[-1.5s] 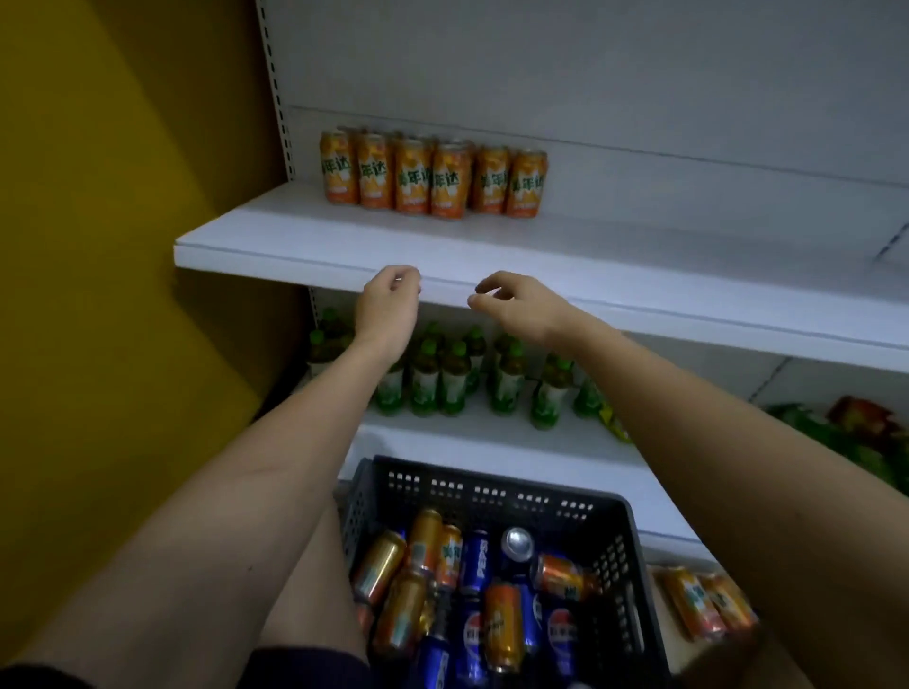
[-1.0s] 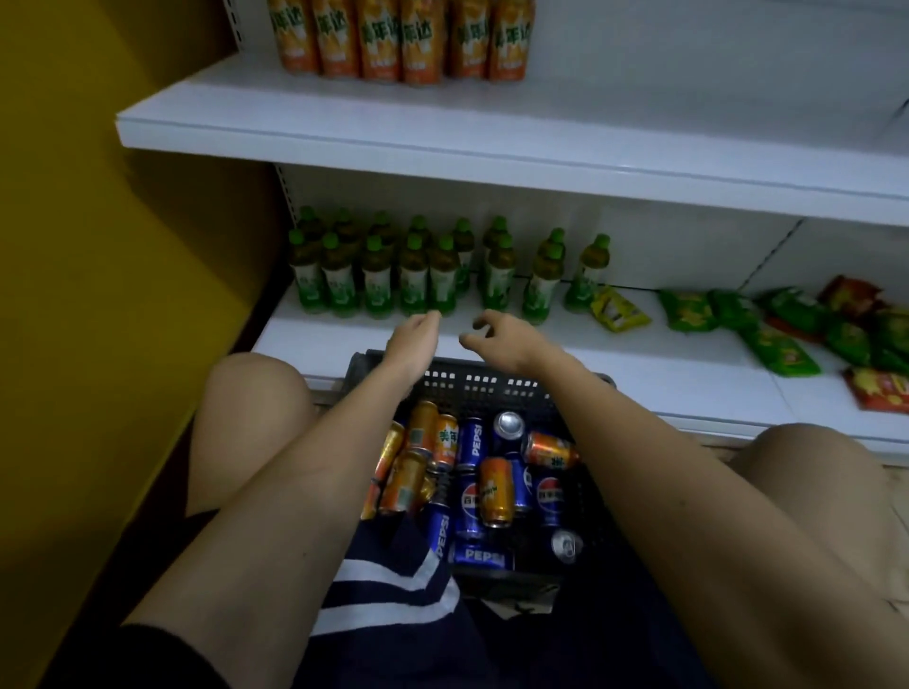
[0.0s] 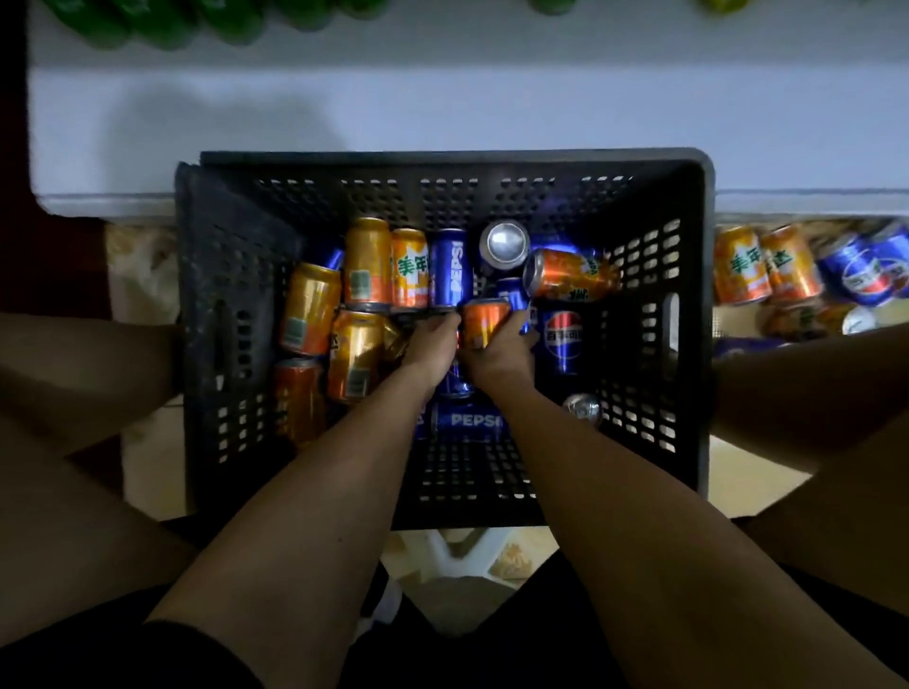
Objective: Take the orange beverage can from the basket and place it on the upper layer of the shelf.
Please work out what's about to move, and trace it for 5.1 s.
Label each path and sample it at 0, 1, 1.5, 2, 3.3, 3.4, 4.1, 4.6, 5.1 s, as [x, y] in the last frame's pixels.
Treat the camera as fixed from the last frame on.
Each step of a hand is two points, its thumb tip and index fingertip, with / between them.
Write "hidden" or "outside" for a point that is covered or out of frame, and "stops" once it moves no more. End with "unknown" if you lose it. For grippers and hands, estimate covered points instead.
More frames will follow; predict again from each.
orange Mirinda can: [484, 327] [457, 273] [480, 105] hidden hidden hidden hidden hidden hidden
left hand: [454, 317]/[469, 328] [371, 229]/[393, 243] outside unknown
right hand: [460, 349]/[510, 318] [463, 256]/[517, 224] outside/[459, 26] unknown

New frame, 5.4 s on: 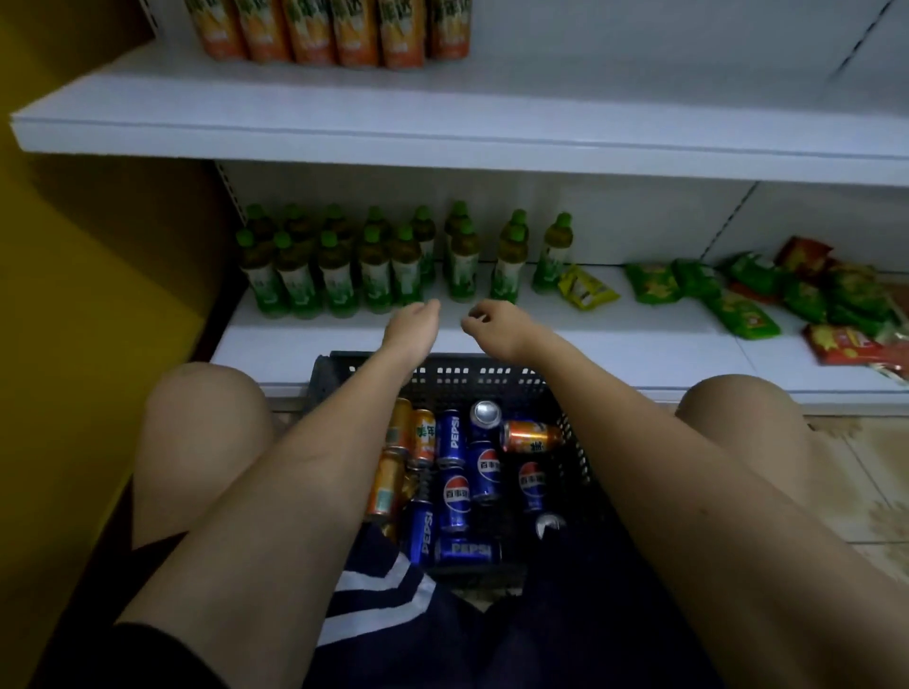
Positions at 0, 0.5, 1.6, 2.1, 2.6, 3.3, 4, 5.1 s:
orange Mirinda can: [530, 436] [530, 436] [525, 431] [506, 323] [499, 175] [470, 49] [446, 18] [445, 17]
left hand: [435, 304]/[444, 317] [495, 404]/[498, 420] [495, 404]/[489, 418] [454, 288]/[472, 311] [409, 127]/[410, 153] [402, 110]/[413, 94] [402, 112]/[411, 83] [368, 84]/[379, 101]
right hand: [460, 318]/[467, 317] [507, 423]/[503, 432] [517, 418]/[518, 438] [501, 307]/[486, 323] [525, 126]/[477, 162] [451, 12]/[460, 46] [442, 7]/outside [426, 79]/[427, 99]

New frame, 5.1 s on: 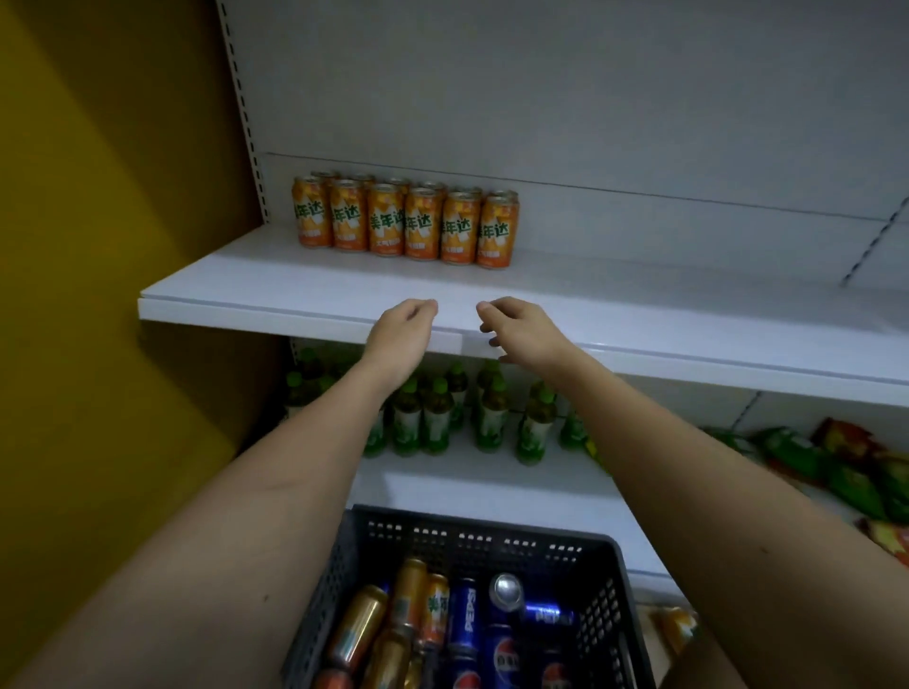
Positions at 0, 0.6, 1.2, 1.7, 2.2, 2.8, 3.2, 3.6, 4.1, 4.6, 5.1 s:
orange Mirinda can: [386, 661] [386, 661] [386, 661] [391, 660] [414, 617] [398, 381] [366, 281] [341, 228] [298, 226] stops
left hand: [432, 299]/[438, 306] [404, 467]/[414, 484] [377, 649]/[373, 661] [361, 667]/[361, 667] [364, 602]/[367, 590] [300, 333]/[303, 321] [292, 297]/[295, 297] [293, 300]/[297, 299] [293, 302]/[297, 295] [292, 303]/[296, 298] [298, 289]/[297, 285]
right hand: [481, 302]/[479, 309] [422, 494]/[433, 508] [389, 672]/[398, 681] [360, 664]/[388, 670] [414, 606]/[403, 618] [376, 361]/[389, 357] [340, 256]/[360, 268] [317, 209]/[352, 208] [275, 215]/[315, 204] [273, 229]/[325, 221] [315, 259]/[327, 277]

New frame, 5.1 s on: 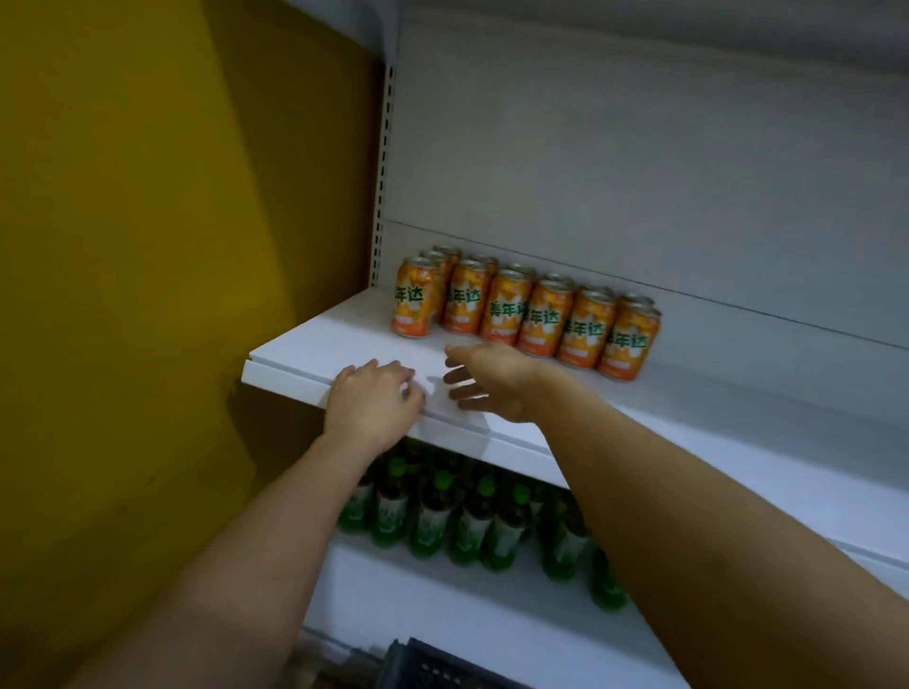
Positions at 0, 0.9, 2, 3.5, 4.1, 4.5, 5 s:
orange Mirinda can: outside outside outside [542, 578] [539, 372] [478, 316] [456, 309]
left hand: [417, 379]/[412, 369] [485, 644]/[487, 676] outside [449, 486]/[452, 504] [430, 383]/[425, 385] [420, 386]/[417, 382] [419, 382]/[417, 375]
right hand: [445, 351]/[447, 368] [524, 688]/outside outside [511, 543]/[519, 521] [510, 348]/[531, 336] [462, 299]/[498, 292] [435, 292]/[472, 288]

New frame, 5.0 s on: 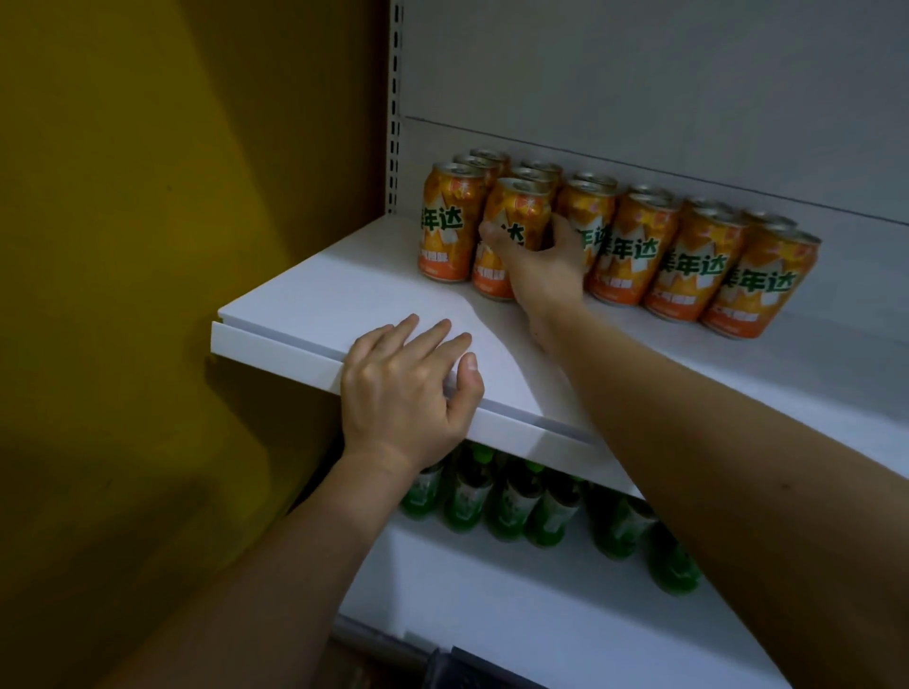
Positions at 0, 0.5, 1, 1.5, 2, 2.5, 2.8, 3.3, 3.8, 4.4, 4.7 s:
orange Mirinda can: outside outside outside outside outside outside outside outside outside outside [658, 655]
left hand: [462, 350]/[455, 337] [450, 353]/[454, 337] [464, 362]/[456, 349] [559, 444]/[566, 484] outside outside outside unknown
right hand: [480, 213]/[529, 209] [475, 241]/[530, 233] [559, 306]/[569, 308] [683, 481]/[653, 468] outside outside outside unknown

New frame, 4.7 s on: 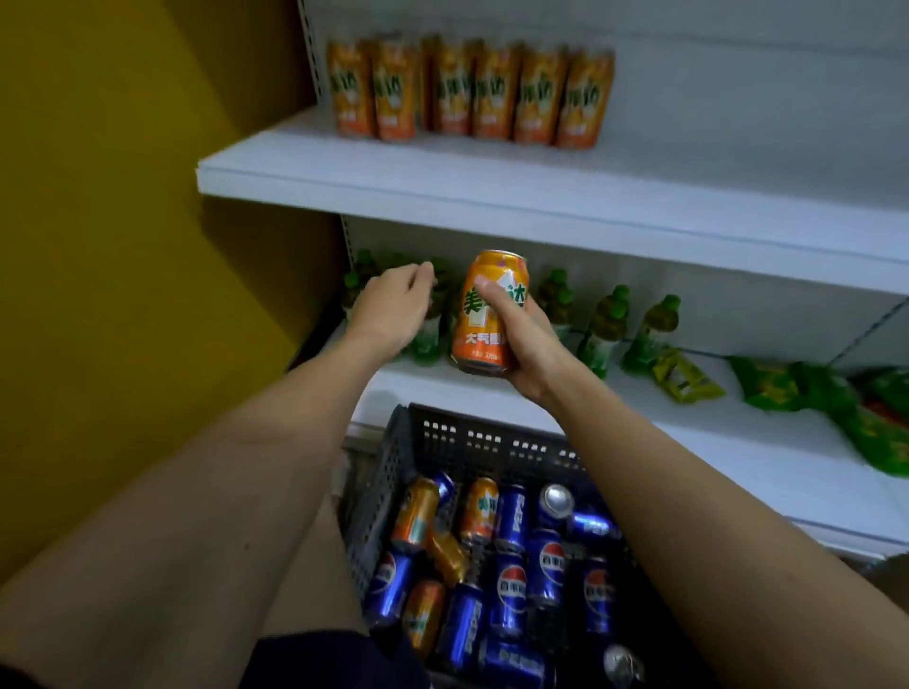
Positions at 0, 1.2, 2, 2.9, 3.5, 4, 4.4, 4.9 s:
orange Mirinda can: [489, 313] [464, 95] [454, 106] [442, 116] stops
orange Mirinda can: [415, 514] [415, 514] [415, 514] [415, 514] [415, 514] [415, 514] [418, 499] [449, 473]
left hand: [425, 260]/[438, 286] [385, 172]/[392, 174] [382, 172]/[390, 171] [400, 237]/[414, 253] [421, 437]/[427, 453] [396, 516]/[394, 546] [396, 530]/[393, 549] [403, 474]/[402, 491]
right hand: [471, 287]/[477, 290] [427, 55]/[471, 61] [417, 100]/[463, 90] [439, 243]/[459, 240] [444, 430]/[458, 436] [404, 509]/[437, 508] [396, 503]/[436, 501] [430, 472]/[453, 463]

